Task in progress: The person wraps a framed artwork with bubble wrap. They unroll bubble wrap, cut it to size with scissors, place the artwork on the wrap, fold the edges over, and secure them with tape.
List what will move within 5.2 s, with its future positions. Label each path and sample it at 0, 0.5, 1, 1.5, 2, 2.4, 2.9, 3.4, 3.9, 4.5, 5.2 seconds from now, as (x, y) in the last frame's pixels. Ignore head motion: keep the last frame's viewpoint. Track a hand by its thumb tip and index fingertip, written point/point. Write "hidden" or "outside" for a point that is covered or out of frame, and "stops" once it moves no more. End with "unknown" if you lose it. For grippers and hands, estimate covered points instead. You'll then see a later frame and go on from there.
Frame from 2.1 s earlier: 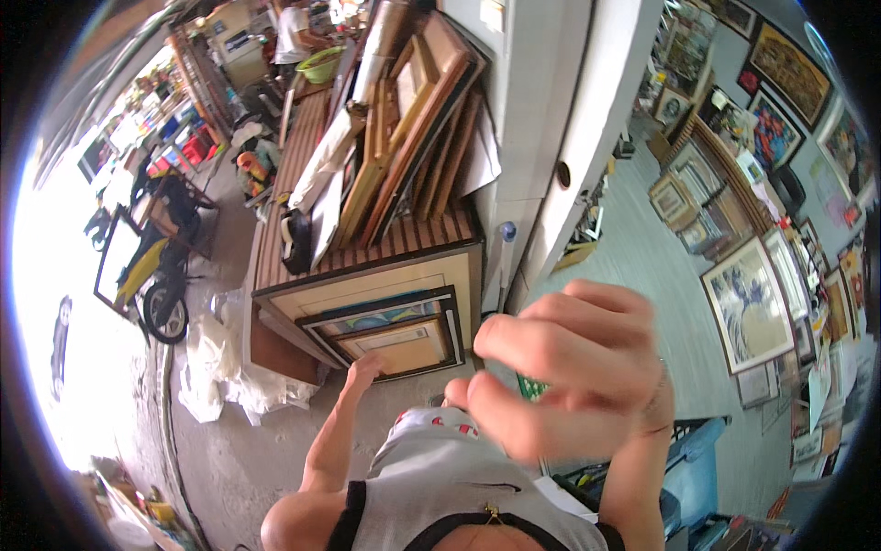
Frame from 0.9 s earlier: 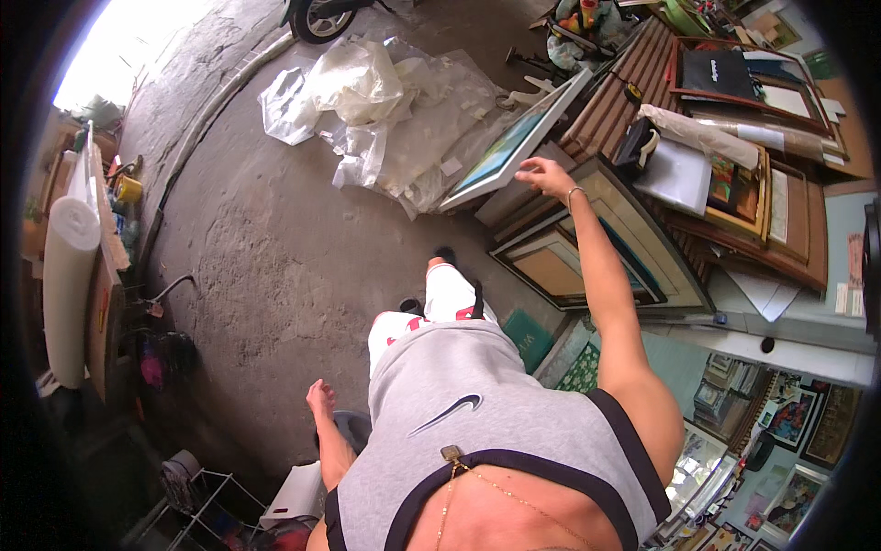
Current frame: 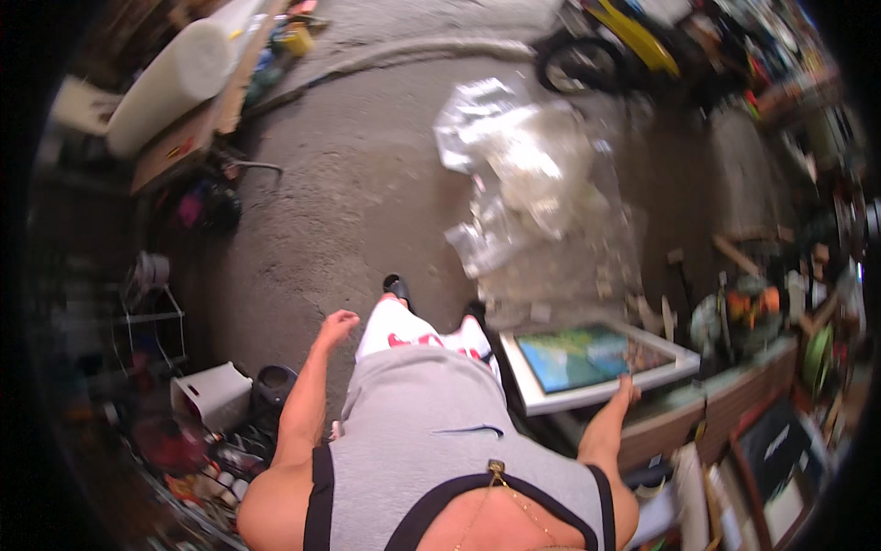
white-framed landscape painting: (589, 362) (595, 322) (523, 150) (426, 27) outside outside outside outside (361, 0) outside outside
large bubble wrap roll: (168, 85) (168, 85) (168, 85) (168, 85) (168, 85) (168, 85) (168, 85) (168, 85) (169, 80) (192, 30) (200, 18)
yellow-handled scissors: hidden (234, 34) (234, 34) (234, 34) (234, 34) (239, 50) (228, 46) (225, 49) (208, 47) (222, 8) outside
left hand: (356, 320)/(354, 318) (334, 293)/(334, 296) (305, 123)/(306, 127) (290, 138)/(290, 146) (264, 39)/(261, 45) (235, 60)/(226, 67) (220, 56)/(217, 62) (218, 63)/(214, 66) (201, 60)/(202, 60) (218, 19)/(217, 18) (231, 6)/(230, 6)
right hand: (621, 377)/(628, 385) (628, 354)/(641, 356) (595, 166)/(608, 151) (452, 4)/outside outside outside outside outside outside outside outside

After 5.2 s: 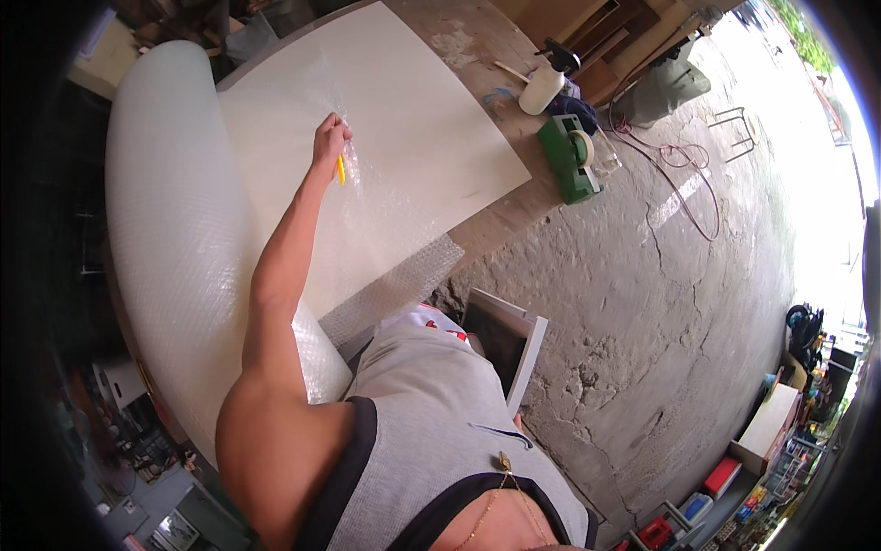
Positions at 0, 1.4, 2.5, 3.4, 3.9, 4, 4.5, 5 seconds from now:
white-framed landscape painting: (501, 347) (535, 352) (578, 299) (586, 317) (556, 352) (549, 357) (516, 366) (537, 380)
large bubble wrap roll: (186, 248) (242, 191) (341, 168) (222, 285) (169, 342) (166, 345) (147, 337) (142, 338)
yellow-handled scissors: (340, 167) (430, 112) (548, 174) (254, 463) (252, 466) (244, 472) (207, 475) (257, 445)
left hand: (345, 132)/(342, 134) (430, 84)/(429, 85) (537, 126)/(517, 117) (215, 439)/(206, 429) (204, 469)/(209, 455) (194, 465)/(202, 457) (168, 476)/(178, 460) (210, 415)/(193, 423)
right hand: (492, 416)/(507, 411) (523, 413)/(538, 408) (586, 351)/(594, 342) (614, 363)/(622, 344) (592, 380)/(605, 358) (586, 386)/(601, 364) (563, 398)/(569, 380) (589, 424)/(593, 399)

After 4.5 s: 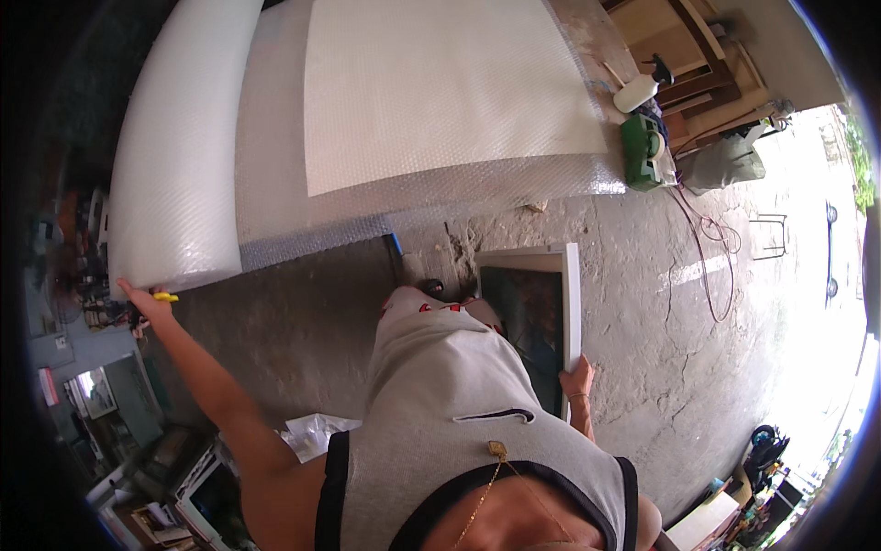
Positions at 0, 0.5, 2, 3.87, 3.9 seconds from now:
white-framed landscape painting: (530, 324) (556, 330) outside (455, 121) (456, 124)
yellow-handled scissors: (162, 296) (250, 257) outside hidden hidden
left hand: (120, 274)/(140, 270) (224, 200)/(193, 211) outside (307, 164)/(290, 163) (311, 164)/(293, 162)
right hand: (564, 371)/(575, 356) (592, 394)/(602, 370) unknown

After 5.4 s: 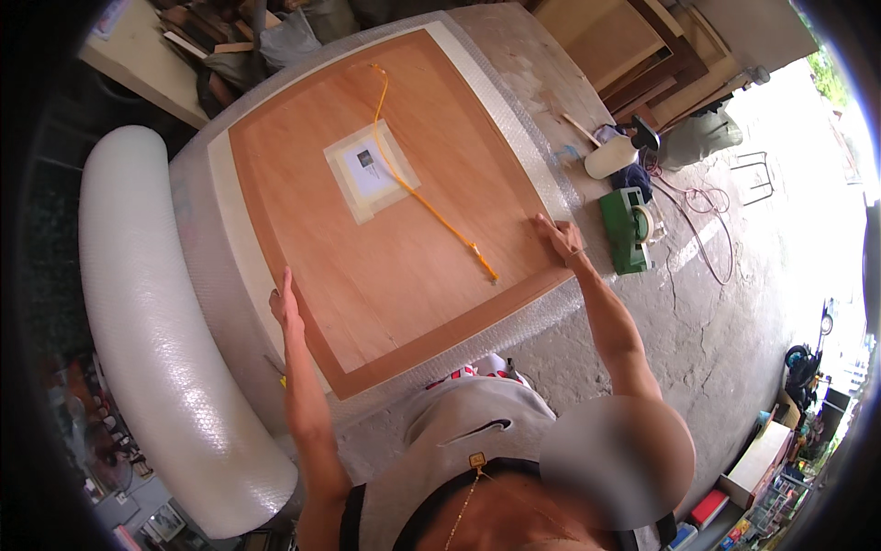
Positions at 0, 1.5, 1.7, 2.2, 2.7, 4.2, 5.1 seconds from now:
white-framed landscape painting: (399, 204) (391, 214) (402, 223) (410, 241) (398, 237) (390, 252) (390, 252)
yellow-handled scissors: (281, 377) (281, 377) (281, 377) (281, 377) (281, 377) (288, 377) (355, 441)
left hand: (286, 269)/(280, 292) (226, 284)/(212, 289) (245, 323)/(243, 319) (324, 358)/(310, 348) (326, 350)/(312, 338) (344, 420)/(352, 421) (345, 426)/(351, 428)
right hand: (538, 217)/(548, 237) (544, 230)/(558, 238) (559, 255)/(565, 254) (551, 269)/(557, 246) (555, 256)/(559, 235) (303, 386)/(306, 379) (369, 443)/(357, 423)

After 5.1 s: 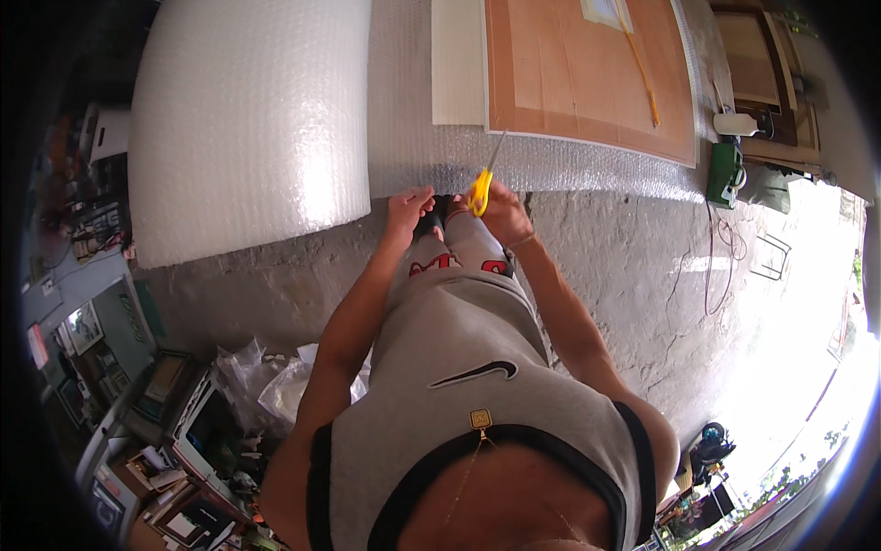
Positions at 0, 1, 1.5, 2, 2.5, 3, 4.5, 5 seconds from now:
yellow-handled scissors: (482, 186) (433, 219) (434, 214) (437, 212) (439, 214) (437, 217) (438, 161) (433, 103)
right hand: (484, 203)/(476, 177) (431, 228)/(428, 215) (430, 218)/(426, 215) (434, 214)/(426, 223) (435, 215)/(426, 218) (437, 217)/(428, 227) (435, 153)/(434, 175) (434, 90)/(434, 117)

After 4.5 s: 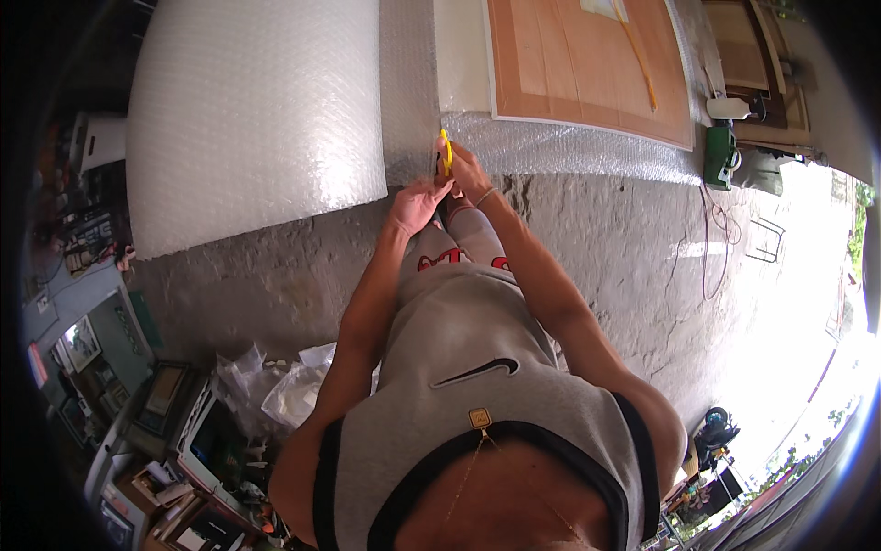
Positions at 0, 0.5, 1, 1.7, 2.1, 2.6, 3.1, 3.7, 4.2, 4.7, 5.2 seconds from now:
yellow-handled scissors: (446, 147) (440, 92) (439, 77) (435, 21) outside outside outside outside outside outside outside
left hand: (426, 181)/(434, 189) (425, 189)/(430, 200) (432, 200)/(433, 207) (438, 216)/(451, 193) (439, 222)/(450, 200) (436, 224)/(448, 210) (434, 232)/(451, 222) (431, 210)/(443, 206) (422, 192)/(434, 189) (417, 184)/(428, 182) (413, 199)/(423, 197)
right hand: (442, 140)/(439, 163) (439, 78)/(438, 106) (432, 73)/(437, 95) (430, 13)/(434, 38) outside/(435, 3) outside outside outside outside outside outside

